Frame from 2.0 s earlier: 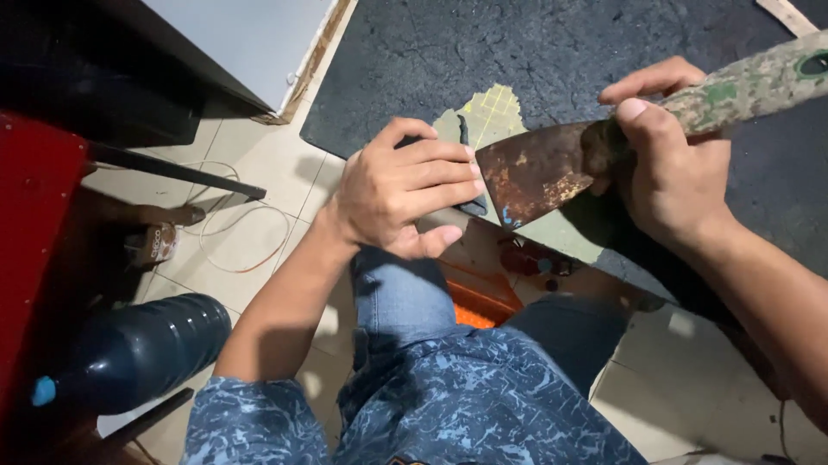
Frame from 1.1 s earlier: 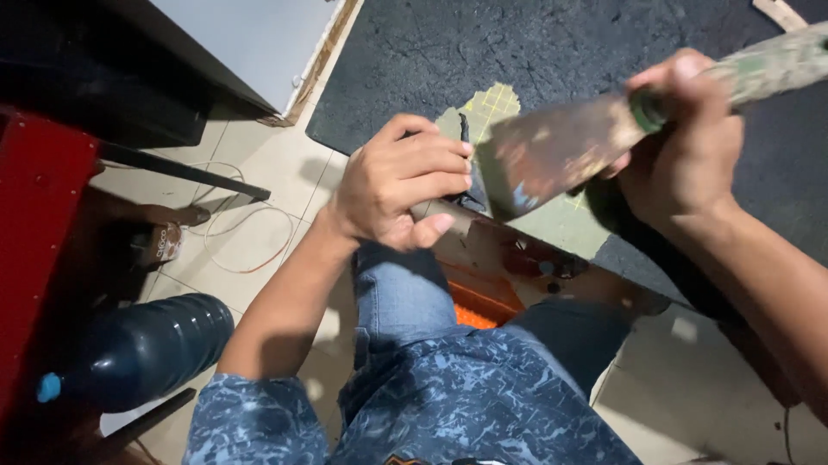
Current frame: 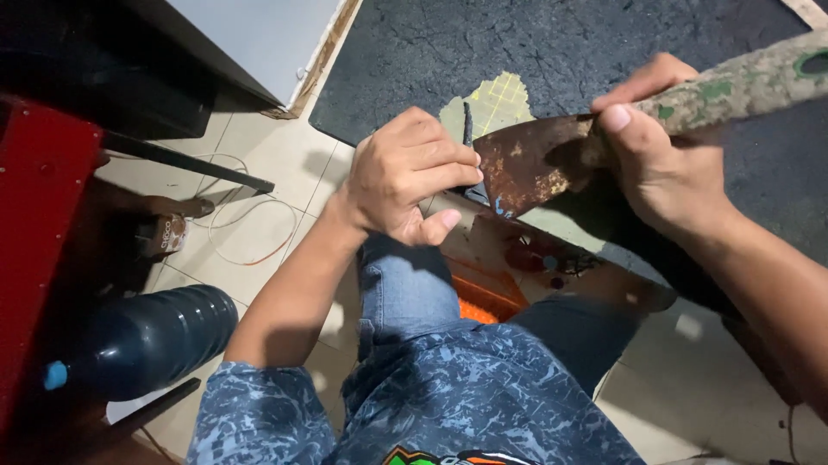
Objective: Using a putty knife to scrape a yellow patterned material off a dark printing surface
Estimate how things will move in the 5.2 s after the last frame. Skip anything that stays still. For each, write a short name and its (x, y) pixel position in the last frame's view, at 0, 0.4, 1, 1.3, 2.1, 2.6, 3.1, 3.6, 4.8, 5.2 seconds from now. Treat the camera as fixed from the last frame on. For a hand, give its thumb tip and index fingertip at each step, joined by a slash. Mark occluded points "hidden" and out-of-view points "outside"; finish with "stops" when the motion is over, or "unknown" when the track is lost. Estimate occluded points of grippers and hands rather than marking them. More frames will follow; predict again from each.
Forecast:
rusty putty knife with green handle: (611, 134) (646, 114) (611, 140) (615, 128) (688, 119) (628, 199) (604, 207) (607, 203) (602, 187) (654, 102)
peeled scrap of dark rubbery coating: (474, 183) (477, 169) (470, 176) (469, 176) (467, 175) (461, 169) (462, 178) (466, 176) stops
left hand: (455, 214)/(471, 183) (469, 215)/(491, 179) (460, 205)/(475, 182) (456, 205)/(472, 179) (464, 210)/(479, 194) (456, 219)/(472, 201) (460, 216)/(477, 198) (464, 222)/(477, 200) (464, 217)/(482, 182) (469, 219)/(484, 200)
right hand: (612, 108)/(608, 110) (672, 68)/(664, 82) (608, 107)/(621, 122) (629, 85)/(610, 109) (700, 124)/(705, 96) (661, 246)/(621, 171) (650, 241)/(602, 189) (642, 235)/(598, 179) (635, 250)/(608, 161) (708, 137)/(684, 91)

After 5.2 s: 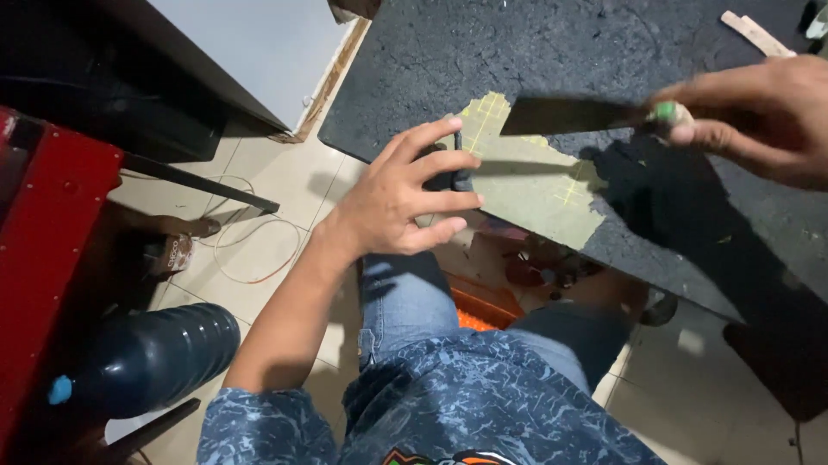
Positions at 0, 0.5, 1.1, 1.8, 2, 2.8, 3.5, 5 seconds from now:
rusty putty knife with green handle: (627, 116) (609, 222) (602, 224) (596, 221) (595, 219) (629, 137) (597, 182) (600, 207)
left hand: (463, 220)/(476, 203) (448, 221)/(466, 201) (516, 277)/(531, 254) (500, 267)/(525, 253) (500, 266)/(524, 253) (454, 202)/(466, 176) (466, 213)/(472, 189) (470, 204)/(471, 204)
right hand: (676, 145)/(653, 107) (635, 239)/(584, 191) (626, 251)/(576, 199) (618, 250)/(573, 198) (615, 247)/(574, 197) (650, 181)/(641, 110) (600, 156)/(662, 160) (643, 247)/(602, 186)

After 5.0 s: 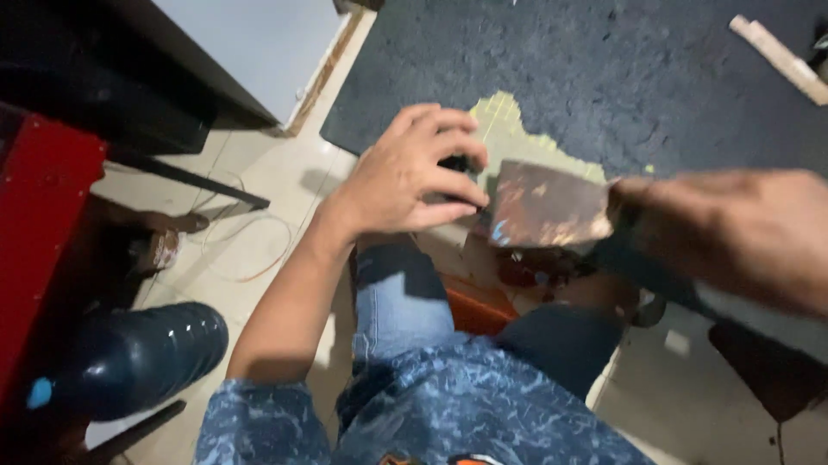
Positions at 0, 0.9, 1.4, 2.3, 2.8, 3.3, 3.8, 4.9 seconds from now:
rusty putty knife with green handle: (608, 209) (597, 246) (593, 240) (610, 225) (600, 200) (604, 199) stops
peeled scrap of dark rubbery coating: (468, 168) (477, 197) stops
right hand: (651, 250)/(611, 188) (606, 300)/(574, 213) (637, 286)/(577, 208) (631, 274)/(616, 210) (610, 239)/(598, 175) (625, 257)/(605, 181) (616, 241)/(597, 178) (612, 240)/(602, 181)

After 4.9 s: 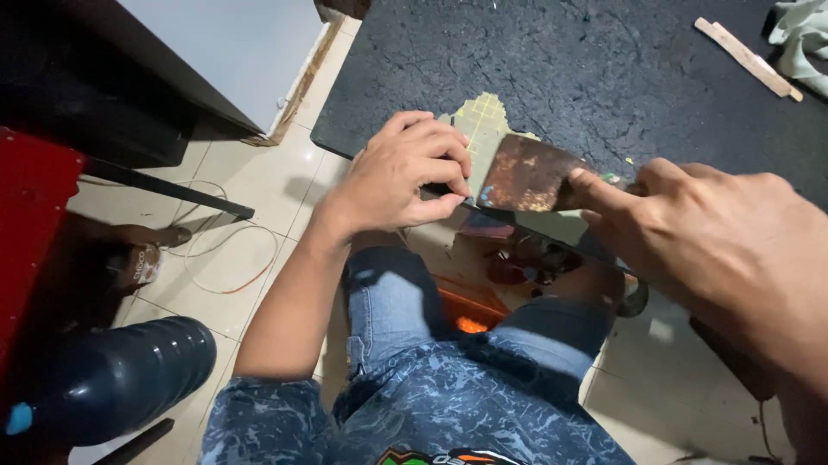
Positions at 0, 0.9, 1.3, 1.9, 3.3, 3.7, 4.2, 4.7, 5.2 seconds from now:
rusty putty knife with green handle: (582, 187) (578, 224) (574, 227) (594, 157) (564, 30) outside outside (572, 47) (555, 69)
peeled scrap of dark rubbery coating: (464, 194) (462, 184) (460, 177) (454, 181) (465, 175) (455, 178) stops
left hand: (462, 195)/(458, 197) (454, 203)/(460, 203) (455, 202)/(461, 198) (451, 164)/(470, 129) (460, 197)/(450, 197) (470, 189)/(465, 153) (458, 181)/(449, 168) (459, 202)/(436, 184) (462, 190)/(455, 163)
right hand: (594, 230)/(581, 175) (611, 271)/(572, 195) (599, 267)/(558, 197) (622, 176)/(599, 128) (588, 74)/(556, 63) (563, 66)/(590, 26) (602, 33)/(589, 10) outside outside

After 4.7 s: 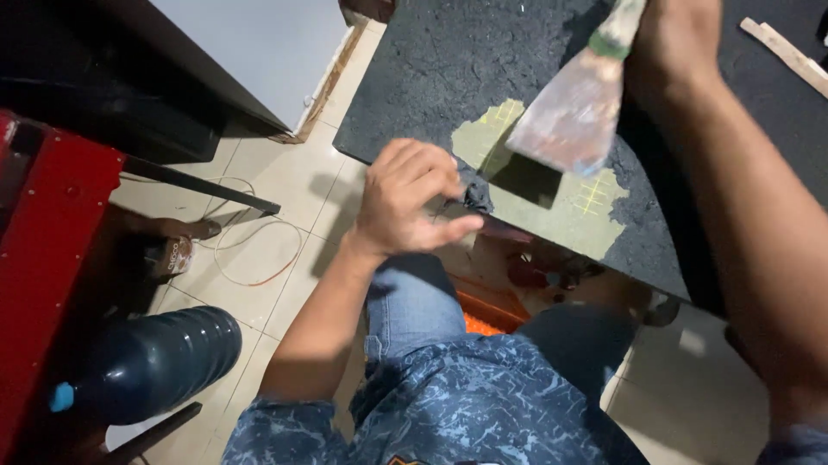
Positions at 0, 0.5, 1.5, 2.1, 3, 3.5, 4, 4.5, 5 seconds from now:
rusty putty knife with green handle: (603, 58) (584, 82) (593, 98) (585, 97) (582, 92) (575, 88) (569, 89) (574, 84) (558, 84)
left hand: (478, 219)/(456, 199) (482, 206)/(476, 179) (484, 206)/(469, 187) (486, 205)/(467, 189) (483, 207)/(476, 178) (484, 215)/(466, 197) (484, 203)/(462, 201) (477, 206)/(470, 188) (477, 199)/(469, 194)
right hand: outside/(640, 5) outside/(637, 6) outside/(675, 42) (623, 7)/(647, 43) outside/(663, 32) (611, 1)/(637, 31) outside/(626, 38) outside/(634, 16) (583, 9)/(624, 41)

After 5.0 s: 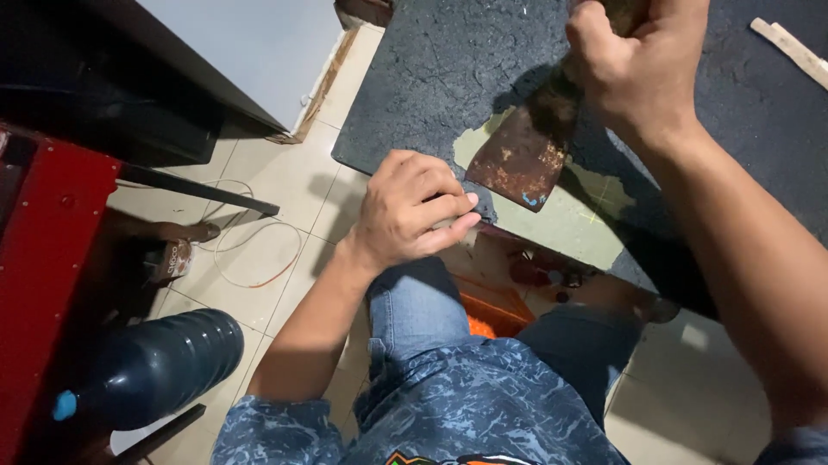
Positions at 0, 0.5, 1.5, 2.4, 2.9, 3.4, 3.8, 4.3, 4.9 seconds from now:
rusty putty knife with green handle: (561, 88) (572, 73) (561, 95) (574, 99) (572, 102) (599, 86) (585, 97) (569, 109) (577, 105)
left hand: (480, 208)/(471, 203) (476, 227)/(463, 204) (487, 215)/(472, 200) (487, 215)/(479, 191) (486, 215)/(478, 194) (490, 217)/(494, 175) (483, 216)/(482, 192) (480, 210)/(479, 196) (473, 214)/(482, 200)
right hand: (587, 9)/(631, 43) outside/(628, 35) (583, 7)/(620, 56) (609, 13)/(655, 67) (597, 12)/(637, 75) outside/(656, 61) outside/(668, 57) (606, 26)/(636, 36) outside/(652, 63)

